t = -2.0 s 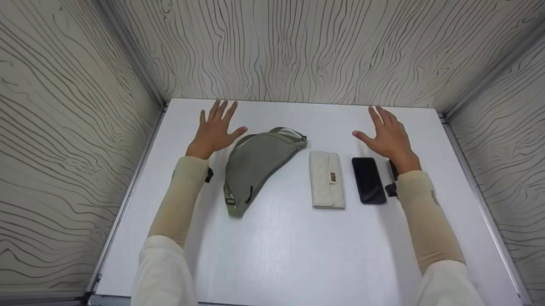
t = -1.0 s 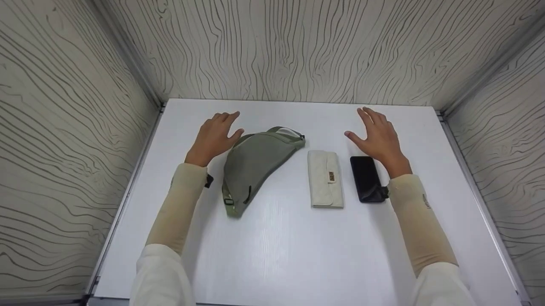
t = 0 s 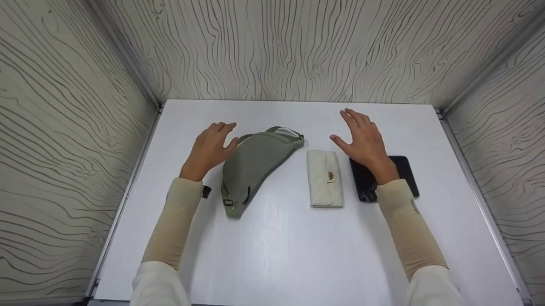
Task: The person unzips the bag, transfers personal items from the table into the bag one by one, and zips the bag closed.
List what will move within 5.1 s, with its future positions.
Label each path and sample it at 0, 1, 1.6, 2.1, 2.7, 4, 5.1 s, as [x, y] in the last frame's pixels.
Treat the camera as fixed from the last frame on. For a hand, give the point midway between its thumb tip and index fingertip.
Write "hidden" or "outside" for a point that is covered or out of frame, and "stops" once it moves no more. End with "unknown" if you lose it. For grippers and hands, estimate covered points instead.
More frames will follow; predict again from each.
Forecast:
left hand: [243, 139] [240, 149] [240, 156] [236, 161] [235, 168] [232, 180] [234, 184]
right hand: [343, 132] [326, 141] [311, 150] [300, 159] [288, 169] [268, 187] [260, 199]

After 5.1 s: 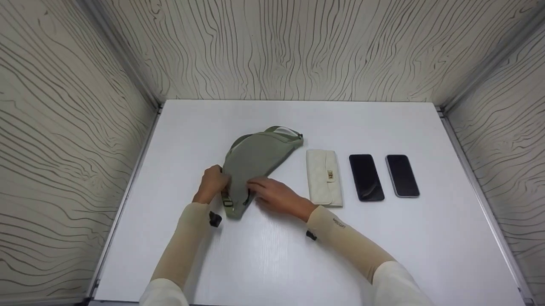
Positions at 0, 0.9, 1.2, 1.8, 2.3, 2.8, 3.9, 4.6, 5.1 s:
right hand: [259, 199] [254, 206] [255, 208] [257, 209] [257, 209] [255, 209] [254, 209] [255, 207] [256, 204]

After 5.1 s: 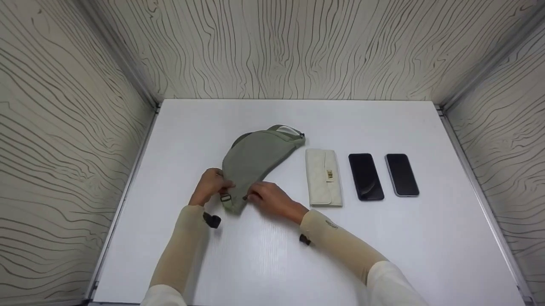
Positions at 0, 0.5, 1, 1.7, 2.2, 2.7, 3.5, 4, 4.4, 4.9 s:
right hand: [255, 204] [257, 201] [259, 199] [264, 197] [266, 195] [268, 193] [270, 191] [272, 188] stops

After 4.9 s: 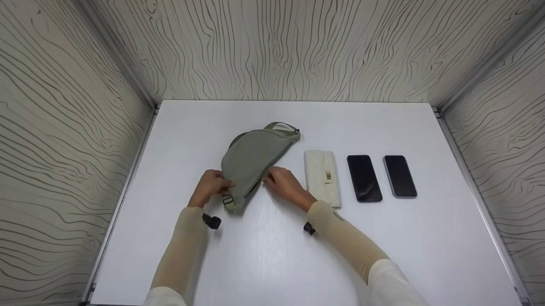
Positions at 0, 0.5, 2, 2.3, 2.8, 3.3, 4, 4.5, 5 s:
right hand: [273, 187] [273, 187] [276, 182] [277, 181] [278, 180] [279, 179] [280, 177] [281, 175] [286, 172]

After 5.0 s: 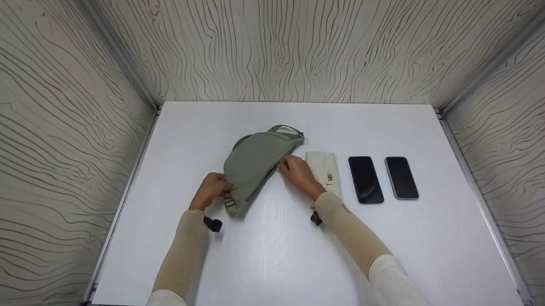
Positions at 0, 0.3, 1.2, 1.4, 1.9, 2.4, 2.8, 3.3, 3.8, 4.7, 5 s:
right hand: [287, 174] [287, 173] [290, 171] [291, 170] [292, 169] [293, 168] [295, 167] [296, 166] [297, 165] stops

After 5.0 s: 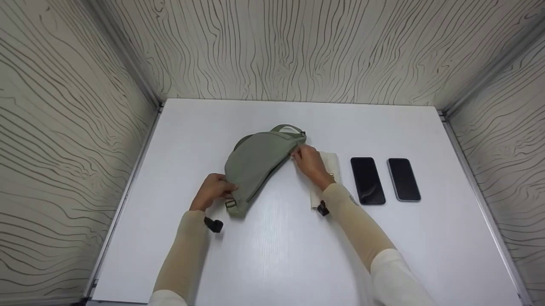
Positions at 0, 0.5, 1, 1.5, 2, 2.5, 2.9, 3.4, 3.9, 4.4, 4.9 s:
right hand: [300, 161] [301, 161] [302, 159] [304, 157] [306, 155] stops

